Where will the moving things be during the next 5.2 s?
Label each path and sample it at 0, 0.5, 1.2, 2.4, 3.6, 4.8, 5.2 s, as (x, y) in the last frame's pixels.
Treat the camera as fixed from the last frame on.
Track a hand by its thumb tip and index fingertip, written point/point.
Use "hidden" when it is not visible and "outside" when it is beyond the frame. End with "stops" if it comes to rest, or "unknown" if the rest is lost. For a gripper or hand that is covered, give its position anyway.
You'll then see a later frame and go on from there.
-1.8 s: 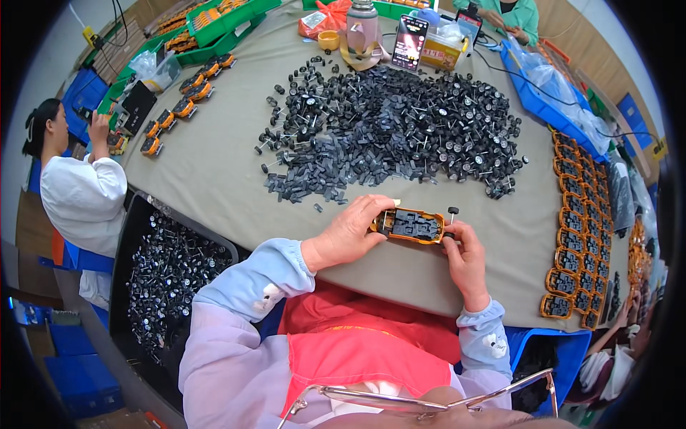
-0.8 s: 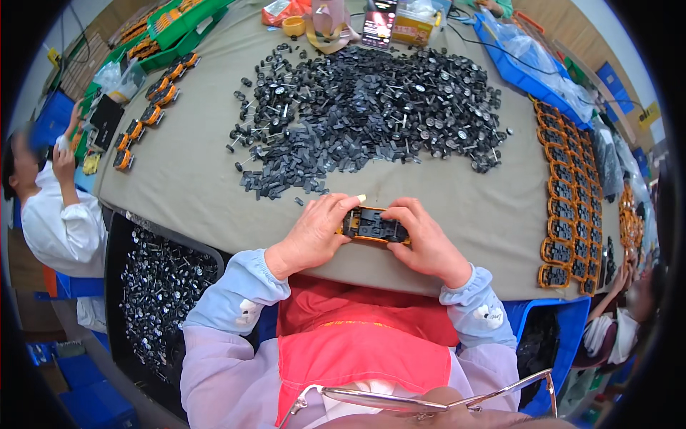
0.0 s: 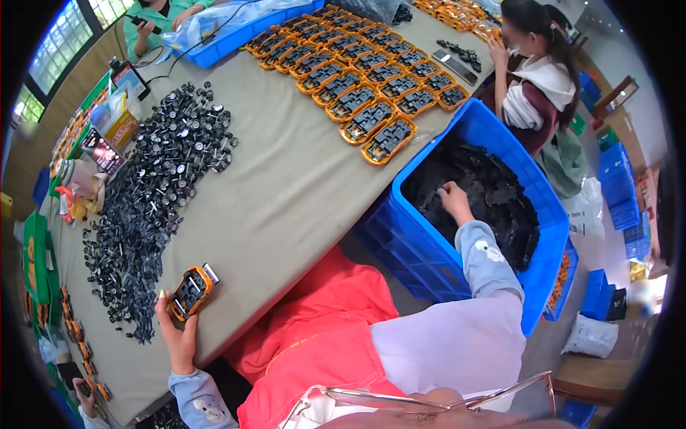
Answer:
orange toy car: (191, 293) (196, 286) (200, 289) (200, 288) (199, 308) (216, 295) (209, 292)
black chassis plate: hidden hidden (300, 164) (269, 209) (192, 308) (210, 293) (204, 292)
left hand: (193, 319)/(164, 293) (203, 308)/(173, 286) (207, 306)/(176, 285) (207, 304)/(178, 282) (216, 316)/(179, 293) (216, 312)/(198, 290) (215, 309)/(197, 293)
right hand: (440, 191)/(445, 186) (456, 177)/(457, 175) (327, 167)/(329, 159) (294, 199)/(292, 192) (226, 301)/(198, 294) (235, 296)/(207, 277) (220, 295)/(205, 273)

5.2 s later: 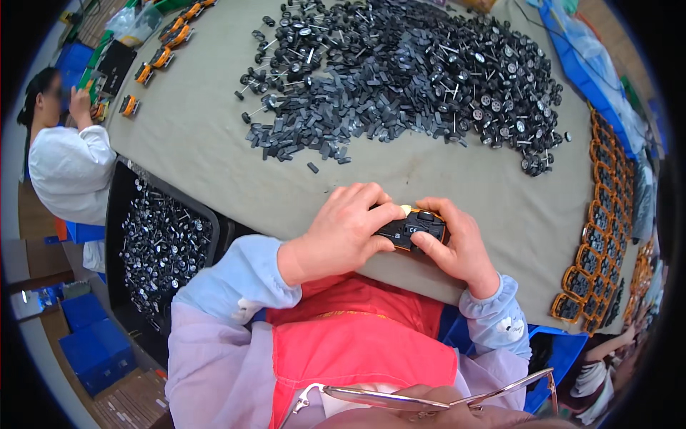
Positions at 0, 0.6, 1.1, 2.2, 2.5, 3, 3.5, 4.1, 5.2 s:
orange toy car: (409, 230) (408, 232) (339, 171) (126, 117) stops
black chassis plate: (409, 227) (406, 230) (332, 172) (123, 115) stops
orange toy car shell: (566, 309) (566, 309) (566, 309) (566, 309) (566, 309) (566, 309) (566, 309) (554, 303) (475, 275)
orange toy car shell: (578, 285) (578, 285) (578, 285) (578, 285) (578, 285) (578, 285) (578, 285) (563, 278) (468, 232)
orange toy car shell: (588, 263) (588, 263) (588, 263) (588, 263) (588, 263) (588, 263) (588, 263) (575, 254) (479, 188)
orange toy car shell: (595, 240) (595, 240) (595, 240) (595, 240) (595, 240) (595, 240) (595, 240) (588, 235) (492, 160)
left hand: (390, 243)/(398, 213) (404, 214)/(396, 198) (327, 164)/(346, 151) (141, 111)/(140, 105) unknown
right hand: (413, 246)/(424, 208) (415, 241)/(419, 218) (430, 224)/(429, 201) (447, 215)/(441, 211) unknown

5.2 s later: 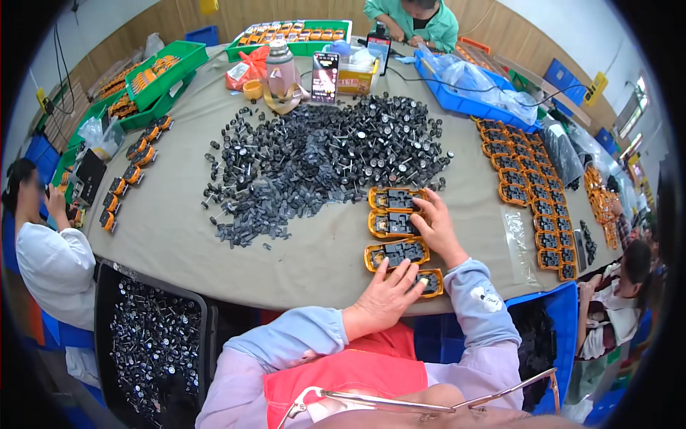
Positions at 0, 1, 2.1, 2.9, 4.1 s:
orange toy car shell: (420, 284) (323, 290) (320, 293) (323, 316) (346, 269)
orange toy car shell: (397, 254) (346, 240) stops
orange toy car shell: (514, 195) (509, 202) (477, 248) (486, 258) (472, 237)
orange toy car shell: (512, 178) (508, 182) (469, 222) (481, 233) (477, 209)
orange toy car shell: (507, 163) (505, 165) (471, 190) stops
orange toy car shell: (499, 150) (499, 150) (465, 169) stops
orange toy car shell: (495, 137) (495, 137) (495, 137) (493, 136) (468, 150)
orange toy car shell: (491, 127) (491, 127) (491, 127) (490, 126) (461, 133)
left hand: (408, 302)/(424, 283) (313, 295)/(311, 277) (304, 292)/(300, 280) (302, 306)/(305, 286) (334, 288)/(332, 269)
right hand: (419, 217)/(419, 200) (512, 173)/(516, 160) (469, 198)/(469, 179) (482, 139)/(486, 135) (490, 217)/(493, 207)

